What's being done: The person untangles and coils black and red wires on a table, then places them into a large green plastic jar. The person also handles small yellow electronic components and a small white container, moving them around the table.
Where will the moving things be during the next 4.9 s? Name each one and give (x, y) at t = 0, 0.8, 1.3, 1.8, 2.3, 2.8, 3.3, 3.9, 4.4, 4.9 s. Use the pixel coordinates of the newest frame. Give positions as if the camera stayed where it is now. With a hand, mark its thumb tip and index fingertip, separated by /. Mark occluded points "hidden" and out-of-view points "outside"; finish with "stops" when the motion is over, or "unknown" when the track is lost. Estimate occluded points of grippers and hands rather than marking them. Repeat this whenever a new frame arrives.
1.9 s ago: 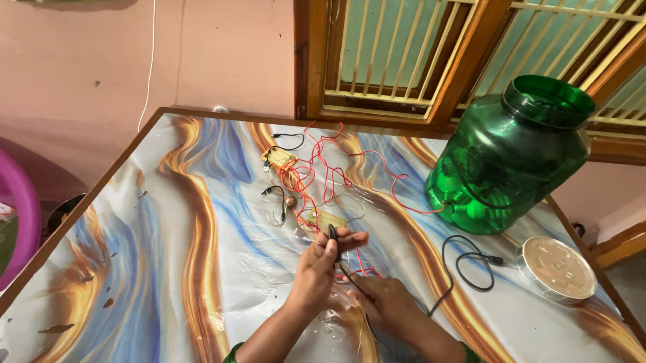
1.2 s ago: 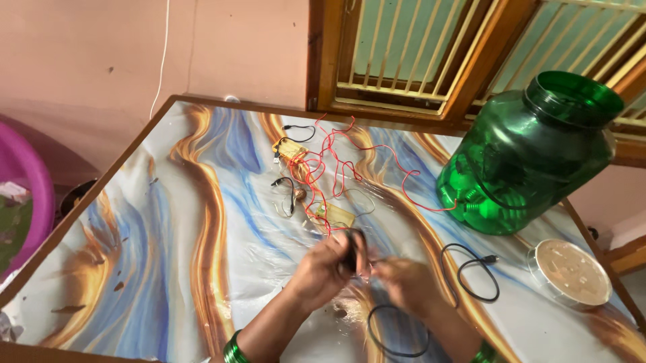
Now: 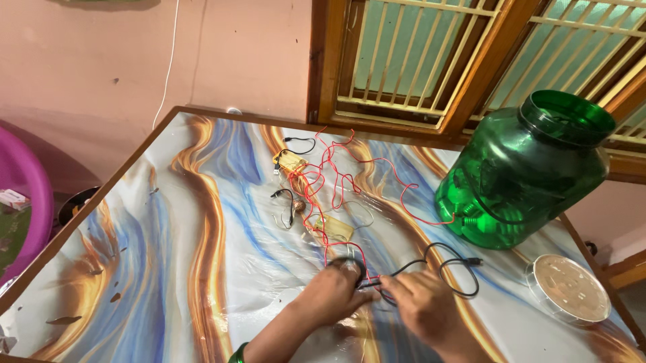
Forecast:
long black USB cable: (389, 277) (361, 259) (371, 266) (360, 276) (332, 242) (368, 286) (360, 261) (371, 288) (376, 282) (372, 275)
left hand: (377, 294)/(357, 278) (383, 312)/(365, 269) (359, 286)/(373, 274) (375, 303)/(356, 284) (341, 254)/(337, 220) (378, 311)/(381, 304) (382, 284)/(373, 250) (384, 312)/(383, 300) (386, 292)/(374, 271) (369, 270)/(364, 261)
right hand: (390, 290)/(385, 279) (378, 300)/(375, 282) (399, 273)/(396, 261) (399, 293)/(403, 283) (371, 305)/(362, 286) (411, 275)/(399, 260) (373, 298)/(377, 290) (366, 317)/(368, 301) (375, 302)/(380, 285) (371, 304)/(376, 289)

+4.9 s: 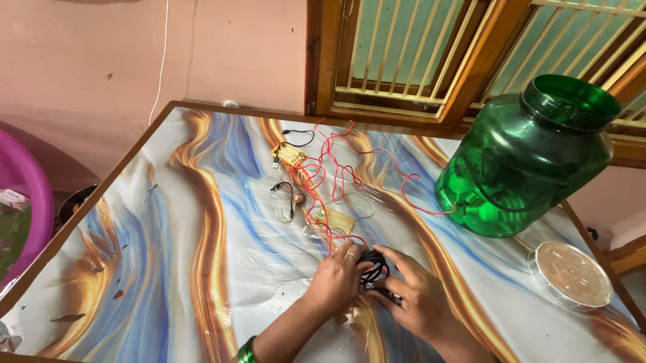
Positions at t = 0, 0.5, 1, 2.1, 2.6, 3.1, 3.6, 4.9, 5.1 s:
long black USB cable: (371, 268) (358, 257) (394, 289) (378, 265) (375, 274) (374, 276) (375, 283) (387, 275) (383, 273)
left hand: (368, 264)/(363, 254) (347, 247)/(347, 239) (387, 293)/(385, 277) (372, 272)/(370, 259) (370, 269)/(367, 259) (371, 267)/(373, 252) (373, 277)/(378, 260) (367, 290)/(375, 268) (379, 280)/(380, 265)
right hand: (370, 297)/(376, 282) (374, 306)/(381, 291) (396, 271)/(416, 243) (380, 280)/(376, 255) (381, 276)/(377, 256) (379, 277)/(385, 262) (384, 280)/(386, 268) (388, 273)/(383, 264) (409, 253)/(409, 247)

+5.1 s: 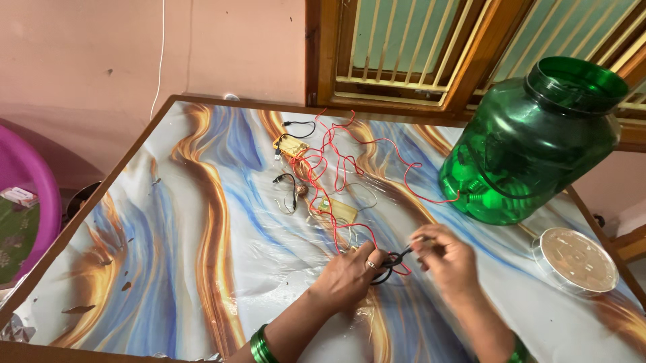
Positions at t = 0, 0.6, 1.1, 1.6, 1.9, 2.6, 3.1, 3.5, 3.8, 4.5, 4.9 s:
long black USB cable: (386, 265) (384, 270) (370, 259) (374, 232) (530, 82) hidden hidden (523, 55) stops
translucent yellowish battery box with thin wire: (339, 211) (339, 211) (339, 211) (339, 211) (339, 211) (339, 211) (339, 211) (324, 214) (355, 200) (388, 259) (309, 193)
left hand: (382, 271)/(382, 256) (377, 261)/(375, 251) (363, 240)/(363, 233) (365, 246)/(356, 224) (364, 252)/(359, 232) (359, 256)/(352, 244) (266, 202)/(252, 193) (307, 211)/(294, 184) (345, 240)/(337, 220) (374, 265)/(371, 238) (311, 208)/(312, 204)
right hand: (411, 245)/(412, 239) (433, 227)/(425, 227) (396, 255)/(384, 238) (394, 231)/(391, 222) (536, 94)/(556, 84) (558, 113)/(548, 107) (557, 68)/(557, 63) (343, 224)/(343, 201) (373, 214)/(375, 194) (399, 276)/(394, 243) (443, 246)/(435, 233)

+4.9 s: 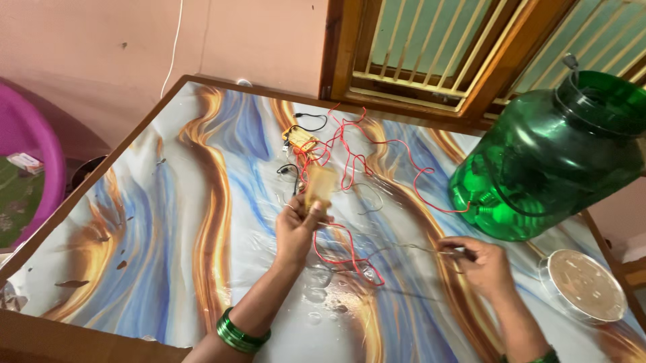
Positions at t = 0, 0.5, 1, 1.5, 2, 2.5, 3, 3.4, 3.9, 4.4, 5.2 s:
translucent yellowish battery box with thin wire: (319, 188) (259, 171) (345, 212) (341, 213) (392, 281) (371, 229) (407, 294) (375, 240) (403, 278) (385, 271) (393, 256)
left hand: (318, 203)/(319, 199) (270, 177)/(267, 171) (348, 231)/(350, 221) (341, 223)/(349, 212) (369, 282)/(389, 264) (352, 239)/(357, 225) (379, 289)/(394, 279) (356, 249)/(365, 237) (375, 275)/(384, 263) (364, 279)/(382, 264) (373, 267)/(384, 247)
right hand: (447, 254)/(440, 239) (465, 257)/(468, 240) (422, 263)/(432, 228) (373, 298)/(367, 272) (419, 272)/(426, 265) (387, 277)/(382, 267) (418, 275)/(418, 266) (384, 292)/(381, 282) (415, 265)/(409, 254) (406, 288)/(398, 279) (407, 272)/(409, 263)

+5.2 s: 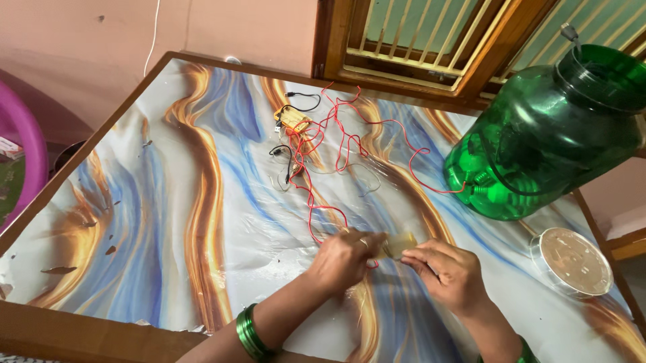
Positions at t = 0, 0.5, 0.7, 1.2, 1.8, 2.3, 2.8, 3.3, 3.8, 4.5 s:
translucent yellowish battery box with thin wire: (396, 245) (386, 253) (387, 252) (379, 248) (380, 244) (381, 248) (383, 243) (378, 247) (383, 232) (378, 254)
left hand: (372, 256)/(383, 235) (372, 256)/(377, 239) (371, 257)/(375, 239) (367, 249)/(370, 235) (368, 251)/(372, 235) (372, 253)/(375, 240) (371, 243)/(375, 229) (380, 259)/(384, 231) (376, 249)/(379, 222) (383, 266)/(383, 227)
right hand: (407, 261)/(409, 251) (411, 242)/(406, 231) (406, 241)/(411, 234) (396, 256)/(386, 245) (386, 257)/(387, 247) (385, 257)/(386, 246) (386, 251)/(395, 228) (395, 244)/(401, 226) (400, 244)/(396, 236) (393, 258)/(383, 238)

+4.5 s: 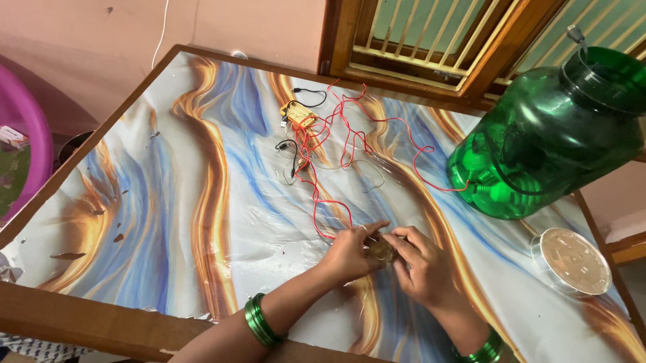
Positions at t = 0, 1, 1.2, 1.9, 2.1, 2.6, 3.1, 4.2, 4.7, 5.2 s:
translucent yellowish battery box with thin wire: (381, 249) (416, 217) (561, 97) hidden hidden hidden hidden hidden hidden hidden
yellow box wrapped in wire: (299, 114) (299, 114) (299, 114) (299, 114) (299, 114) (299, 114) (299, 114) (295, 123) (326, 96) (478, 159)
tangled red wire: (334, 140) (334, 140) (334, 140) (334, 140) (334, 140) (334, 140) (327, 149) (366, 138) (321, 149) (328, 157)
short black cable: (313, 98) (313, 98) (313, 98) (313, 98) (313, 98) (313, 98) (313, 98) (313, 98) (286, 120) (302, 202)
left hand: (386, 261)/(386, 223) (380, 252)/(379, 211) (371, 247)/(373, 227) (361, 250)/(365, 235) (359, 238)/(362, 226) (330, 200)/(329, 189) (332, 238)/(326, 229) (369, 268)/(368, 256) (343, 243)/(334, 215) (282, 215)/(295, 200)
right hand: (395, 252)/(386, 233) (442, 208)/(439, 208) (605, 102)/(597, 109) (554, 91)/(600, 109) (597, 41)/(618, 67) (578, 82)/(585, 81) (574, 84)/(568, 76) (314, 122)/(321, 121) (350, 109)/(348, 90) (474, 181)/(483, 148)

